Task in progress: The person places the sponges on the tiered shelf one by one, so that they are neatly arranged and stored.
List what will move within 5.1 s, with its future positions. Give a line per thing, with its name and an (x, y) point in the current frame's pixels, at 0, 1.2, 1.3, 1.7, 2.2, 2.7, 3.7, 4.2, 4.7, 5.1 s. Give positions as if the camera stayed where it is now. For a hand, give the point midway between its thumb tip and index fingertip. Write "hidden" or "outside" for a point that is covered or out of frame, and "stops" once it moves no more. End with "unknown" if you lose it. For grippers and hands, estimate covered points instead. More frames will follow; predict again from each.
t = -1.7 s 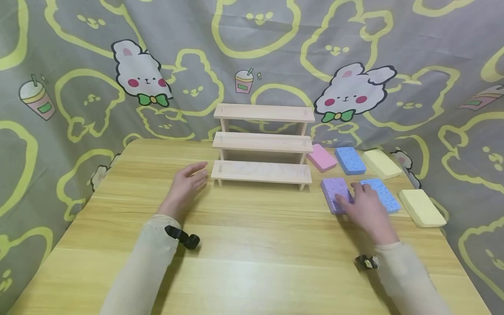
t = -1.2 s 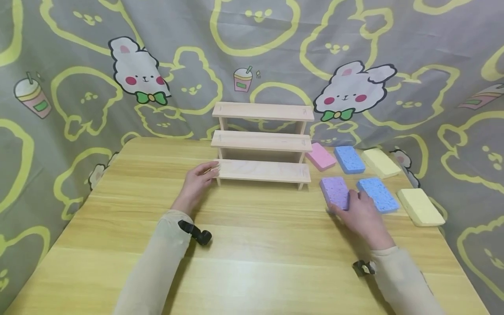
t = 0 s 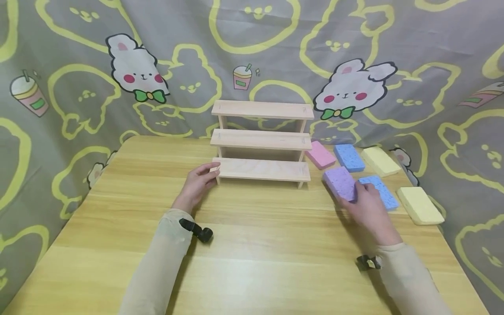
purple sponge: (340, 184) (341, 157) (339, 155) (332, 146) (322, 142) (309, 138) (287, 128) (282, 123) (271, 115) (265, 107)
right hand: (349, 190) (355, 164) (353, 161) (346, 151) (336, 147) (326, 144) (302, 129) (298, 122) (286, 113) (279, 105)

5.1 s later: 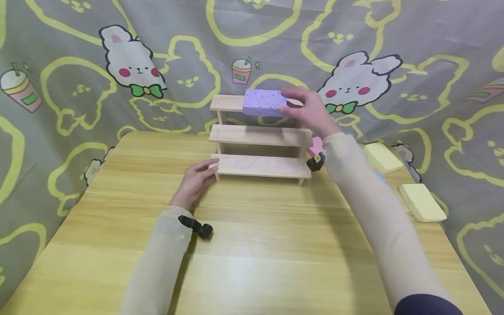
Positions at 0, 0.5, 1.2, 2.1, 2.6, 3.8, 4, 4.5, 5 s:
blue sponge: (381, 179) (381, 179) (381, 179) (381, 179) (381, 179) (381, 179) (381, 179) (381, 179) (373, 189)
right hand: (279, 100) (273, 92) (275, 93) (305, 102) (318, 115) (359, 159) (366, 169) (385, 191) (389, 198)

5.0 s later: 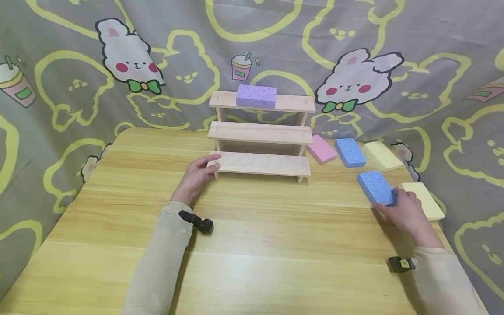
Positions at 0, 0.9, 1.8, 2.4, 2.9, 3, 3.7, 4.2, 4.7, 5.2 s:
blue sponge: (377, 189) (377, 186) (355, 173) (343, 165) (337, 156) (336, 156) (330, 149) (325, 137) (317, 126) (308, 114)
right hand: (388, 197) (390, 192) (372, 180) (360, 172) (356, 165) (356, 163) (347, 155) (344, 139) (335, 128) (325, 116)

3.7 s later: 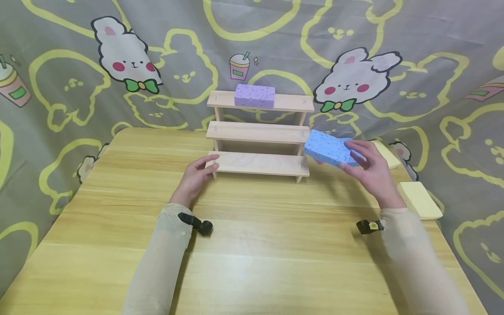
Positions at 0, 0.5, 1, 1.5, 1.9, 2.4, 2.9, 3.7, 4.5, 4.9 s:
blue sponge: (329, 149) (323, 137) (315, 125) (306, 114) (301, 104) (298, 99) stops
right hand: (346, 154) (342, 139) (333, 127) (323, 115) (319, 103) (316, 96) (312, 95) (316, 99) (332, 117) (346, 135)

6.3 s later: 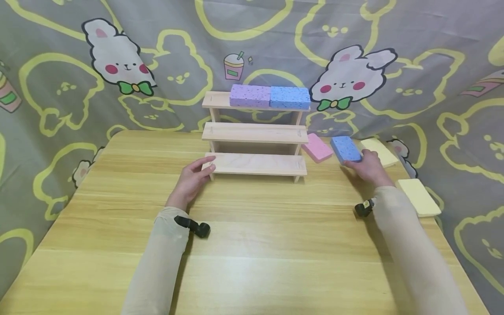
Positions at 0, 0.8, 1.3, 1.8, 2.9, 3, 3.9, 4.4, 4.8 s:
blue sponge: (346, 150) (346, 149) (349, 151) (355, 149) (347, 144) (344, 143) (317, 131) (297, 131) (284, 128)
right hand: (357, 156) (356, 157) (361, 156) (370, 152) (366, 146) (365, 144) (336, 132) (316, 131) (302, 127)

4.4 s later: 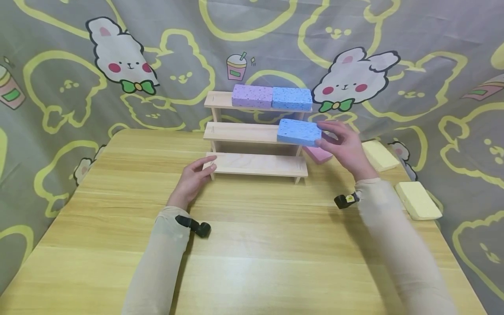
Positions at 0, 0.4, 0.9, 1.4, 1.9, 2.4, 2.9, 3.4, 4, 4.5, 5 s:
blue sponge: (299, 132) (286, 128) (266, 128) (244, 127) stops
right hand: (318, 132) (304, 128) (284, 127) (261, 125) (269, 127) (289, 130) (318, 132) (335, 144) (331, 152) (326, 155) (324, 156)

